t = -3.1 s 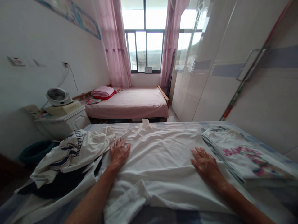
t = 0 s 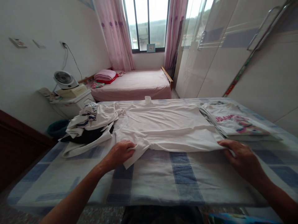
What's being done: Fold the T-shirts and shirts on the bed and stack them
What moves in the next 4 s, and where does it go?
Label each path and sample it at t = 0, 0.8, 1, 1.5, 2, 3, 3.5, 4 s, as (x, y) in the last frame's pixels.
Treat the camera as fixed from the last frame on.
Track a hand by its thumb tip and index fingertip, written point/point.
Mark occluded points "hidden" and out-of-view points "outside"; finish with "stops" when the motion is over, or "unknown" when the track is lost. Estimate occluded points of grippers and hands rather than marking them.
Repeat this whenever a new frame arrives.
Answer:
left hand: (133, 150)/(135, 151) (131, 156)/(132, 159) (128, 154)/(130, 156) (136, 163)/(142, 161) (143, 144)/(144, 147) (165, 162)/(171, 151) (170, 154)/(174, 148) (184, 164)/(192, 153)
right hand: (225, 149)/(219, 144) (226, 154)/(228, 156) (235, 155)/(235, 156) (231, 153)/(231, 154) (231, 145)/(229, 144) (183, 126)/(182, 118) (183, 126)/(181, 119) (195, 108)/(194, 107)

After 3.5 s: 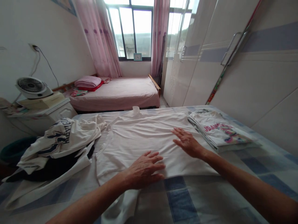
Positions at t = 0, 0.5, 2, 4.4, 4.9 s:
plain white T-shirt: (151, 142) (151, 142) (147, 138) (152, 141) (152, 141)
left hand: (164, 180)/(167, 169) (181, 191)/(187, 173) unknown
right hand: (175, 140)/(172, 132) (185, 118)/(184, 117) (147, 114)/(146, 114) (136, 125)/(135, 120) (152, 129)/(151, 123)

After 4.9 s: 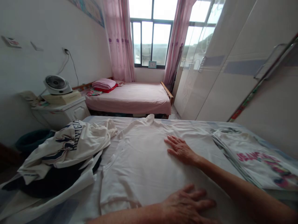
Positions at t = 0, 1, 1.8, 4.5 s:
plain white T-shirt: (165, 161) (165, 161) (173, 162) (170, 145)
left hand: outside outside outside (118, 153)/(118, 144)
right hand: (167, 144)/(165, 136) (217, 166)/(214, 156) outside unknown

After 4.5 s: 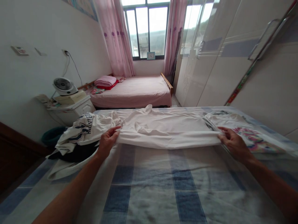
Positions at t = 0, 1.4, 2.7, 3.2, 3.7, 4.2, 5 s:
plain white T-shirt: (167, 129) (165, 135) (167, 136) (170, 135) (167, 132) (172, 132) (173, 130)
left hand: (121, 131)/(121, 127) (122, 140)/(124, 139) (140, 170)/(146, 158) (140, 172)/(147, 159) (137, 150)/(141, 146) (140, 148)/(141, 138) (141, 134)/(139, 129)

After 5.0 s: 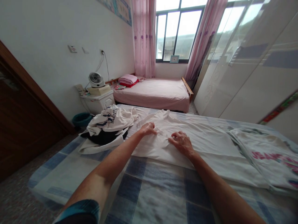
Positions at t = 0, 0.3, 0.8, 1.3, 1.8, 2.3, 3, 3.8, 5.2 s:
plain white T-shirt: (191, 138) (192, 139) (190, 139) (191, 141) (188, 140) (188, 140) (184, 139) (186, 148) (182, 148)
left hand: (156, 134)/(155, 129) (158, 131)/(157, 130) (151, 134)/(152, 135) (141, 141)/(147, 143) (155, 153)/(156, 140) (149, 119)/(149, 116) (155, 114)/(154, 115) (150, 128)/(149, 123) (150, 130)/(148, 128)
right hand: (170, 138)/(172, 137) (167, 139)/(169, 132) (174, 140)/(172, 140) (177, 150)/(170, 149) (172, 156)/(169, 147) (220, 131)/(216, 127) (218, 123)/(216, 125) (234, 150)/(228, 148) (198, 138)/(193, 133)

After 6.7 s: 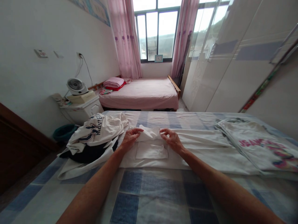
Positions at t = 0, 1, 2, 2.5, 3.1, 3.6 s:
plain white T-shirt: (179, 148) (177, 152) (177, 152) (175, 150) (173, 152) (170, 152)
left hand: (141, 135)/(143, 132) (139, 133)/(140, 132) (157, 135)/(158, 134) (189, 140)/(188, 143) (189, 142)/(189, 144) (188, 136)/(188, 137)
right hand: (162, 135)/(160, 133) (193, 132)/(189, 131) (221, 131)/(217, 130) (216, 131)/(215, 132) stops

